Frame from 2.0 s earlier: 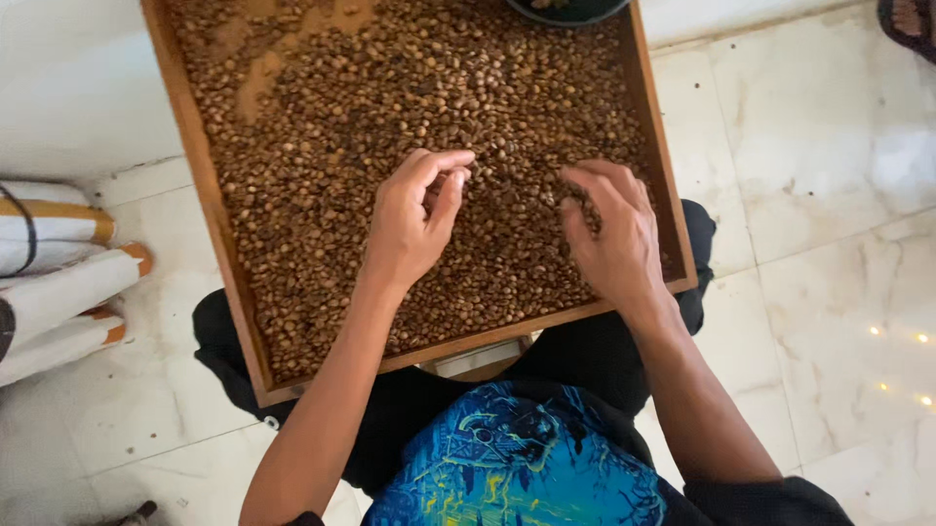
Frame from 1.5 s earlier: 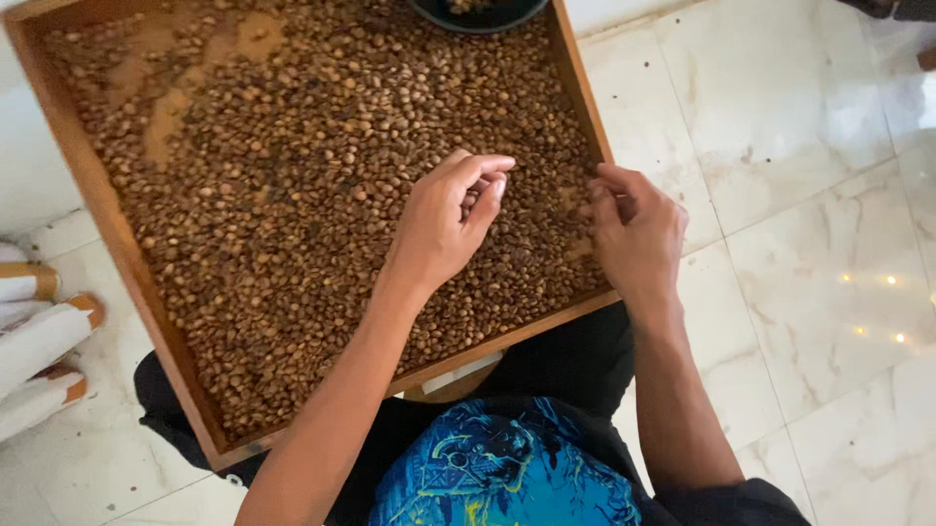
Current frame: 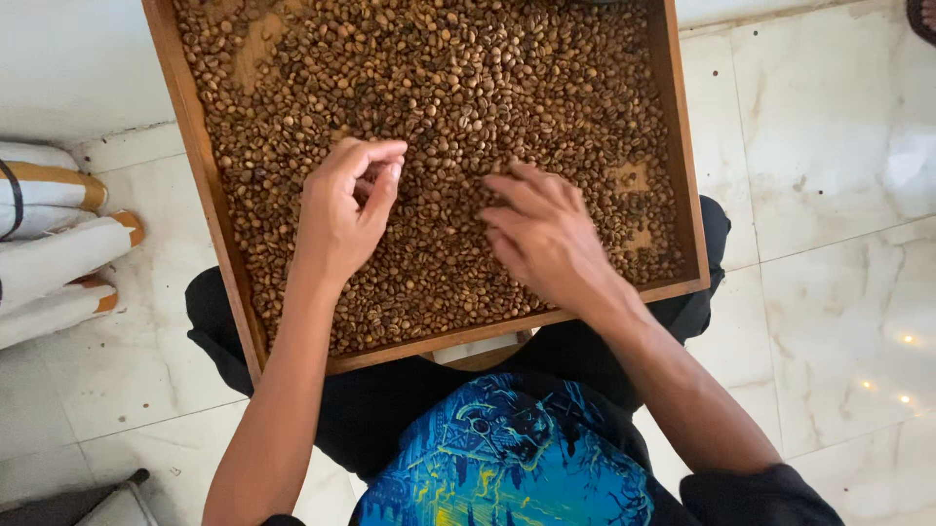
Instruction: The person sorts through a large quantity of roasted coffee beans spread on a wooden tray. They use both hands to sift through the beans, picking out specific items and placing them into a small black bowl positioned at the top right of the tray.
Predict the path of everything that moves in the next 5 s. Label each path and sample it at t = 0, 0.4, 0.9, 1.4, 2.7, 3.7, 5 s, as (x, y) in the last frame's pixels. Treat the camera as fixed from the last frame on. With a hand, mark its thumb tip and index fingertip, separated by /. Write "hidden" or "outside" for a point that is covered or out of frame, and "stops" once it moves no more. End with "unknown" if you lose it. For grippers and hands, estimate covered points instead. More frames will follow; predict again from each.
roasted coffee beans: (439, 153) (433, 151) (414, 142) (426, 133) (437, 133) (448, 154) (434, 134)
left hand: (393, 165)/(406, 145) (381, 166)/(395, 149) (347, 140)/(362, 122) (383, 129)/(400, 111) (462, 197)/(443, 145) (417, 198)/(371, 140) (443, 190)/(399, 129)
right hand: (493, 235)/(484, 219) (482, 182)/(471, 158) (443, 122)/(440, 73) (468, 214)/(457, 174) (487, 212)/(483, 178) (447, 192)/(459, 122) (463, 169)/(461, 110)

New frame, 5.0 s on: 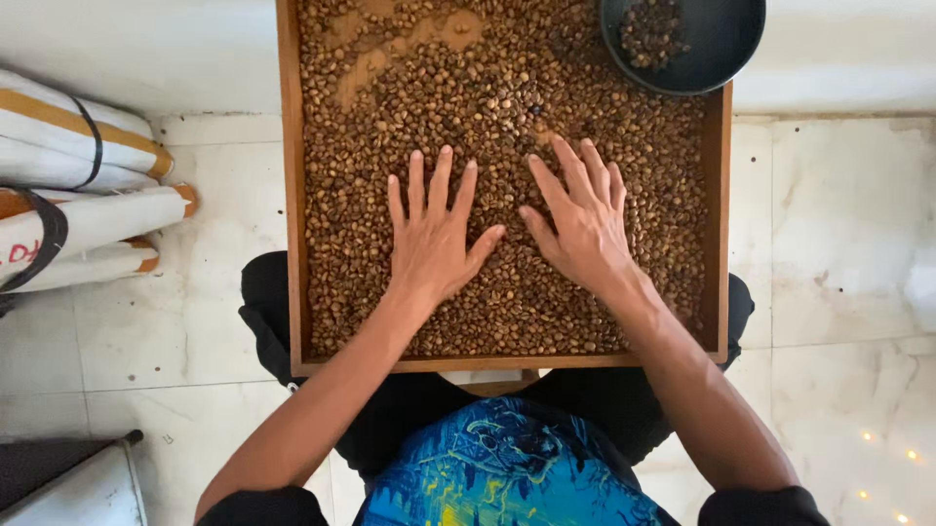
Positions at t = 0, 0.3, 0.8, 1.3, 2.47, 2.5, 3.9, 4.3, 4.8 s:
roasted coffee beans: (505, 175) (507, 177) (503, 183) (504, 186) (509, 194) (510, 193) (521, 183) (512, 188) (499, 191)
left hand: (503, 226)/(474, 165) (460, 218)/(460, 200) (469, 197)/(470, 189) (453, 212)/(457, 203) (535, 239)/(526, 237) (538, 238)/(528, 237) (510, 191)/(516, 181) (433, 229)/(440, 209) (414, 247)/(423, 230)
right hand: (524, 210)/(532, 160) (502, 212)/(511, 200) (515, 190)/(511, 185) (522, 180)/(518, 175) (578, 233)/(567, 219) (579, 233)/(570, 219) (609, 222)/(623, 189) (558, 268)/(599, 208) (509, 272)/(539, 205)

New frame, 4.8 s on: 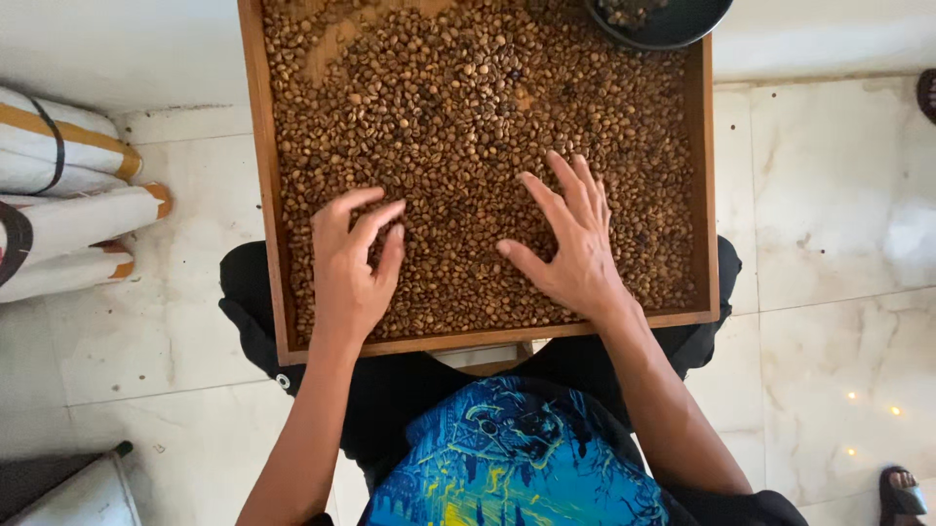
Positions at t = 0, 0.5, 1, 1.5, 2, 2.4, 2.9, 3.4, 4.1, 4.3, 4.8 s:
roasted coffee beans: (480, 161) (480, 161) (474, 163) (506, 174) (489, 173) (496, 168) (489, 158) (494, 153) (502, 165) (497, 172) (484, 173)
left hand: (395, 225)/(404, 206) (543, 248)/(549, 222) (577, 224)/(591, 173) (534, 177)/(535, 140) (487, 182)/(498, 170) (493, 194)/(503, 190) (547, 183)/(555, 171) (566, 191)/(565, 190) (584, 225)/(586, 217) (591, 228)/(591, 222) (595, 247)/(597, 241)
right hand: (496, 245)/(522, 174) (690, 225)/(693, 192) (666, 242)/(679, 206) (604, 228)/(634, 187) (575, 208)/(576, 192) (568, 185)/(567, 187) (634, 202)/(631, 200) (662, 204)/(641, 217) (637, 244)/(629, 236) (615, 236)/(612, 225) (661, 249)/(636, 246)

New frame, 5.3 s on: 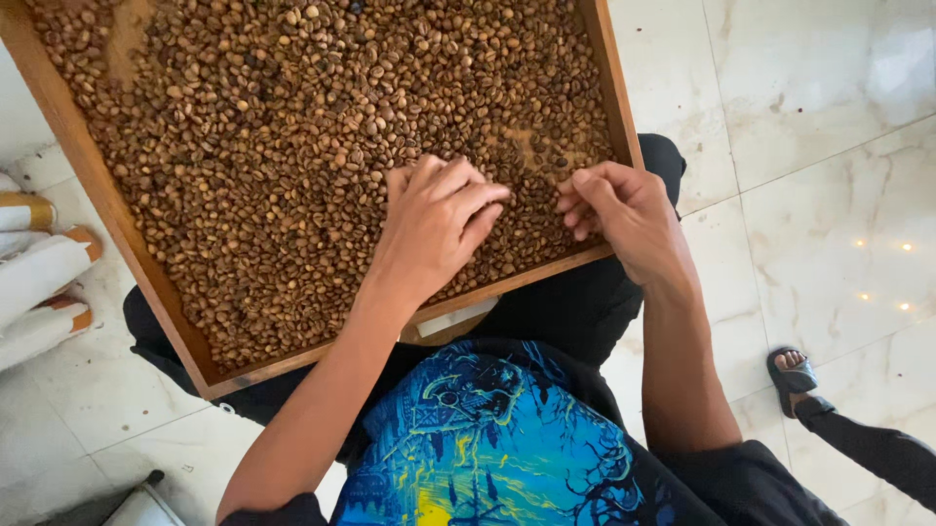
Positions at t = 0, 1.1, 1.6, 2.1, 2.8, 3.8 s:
roasted coffee beans: (336, 146) (349, 153) (347, 159) (328, 159) (328, 142) (323, 119)
left hand: (501, 206)/(504, 199) (452, 228)/(456, 222) (380, 227)/(391, 215) (350, 274)/(361, 261) (380, 246)/(382, 233) (267, 23)/(278, 14)
right hand: (584, 176)/(562, 189) (493, 266)/(493, 262) (475, 251)/(473, 241) (410, 230)/(400, 233) (445, 251)/(400, 202) outside

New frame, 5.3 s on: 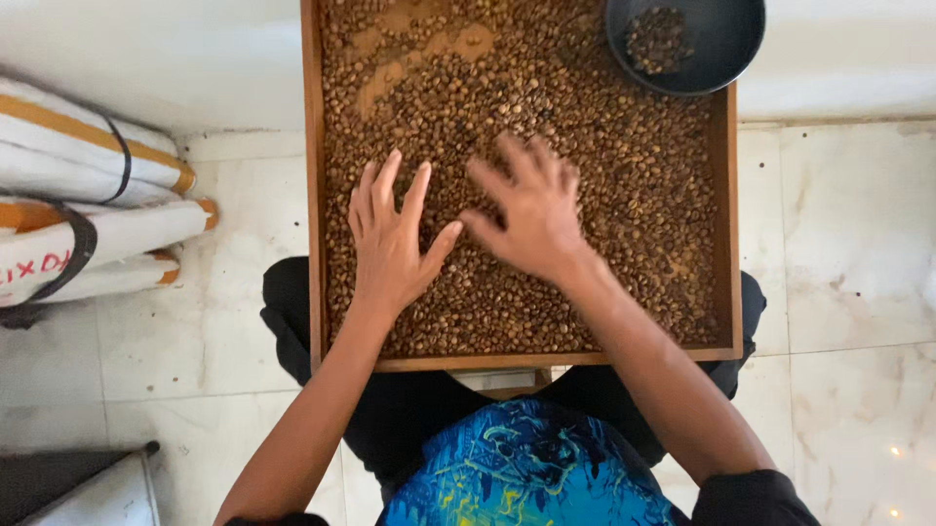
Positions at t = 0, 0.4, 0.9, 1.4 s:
roasted coffee beans: (519, 183) (522, 189) (529, 192) (528, 201)
left hand: (460, 223)/(428, 166) (489, 230)/(465, 175) (588, 240)/(582, 183) (613, 265)/(608, 204)
right hand: (463, 218)/(471, 166) (553, 255)/(554, 227) (595, 271)/(590, 238) (667, 276)/(656, 249)

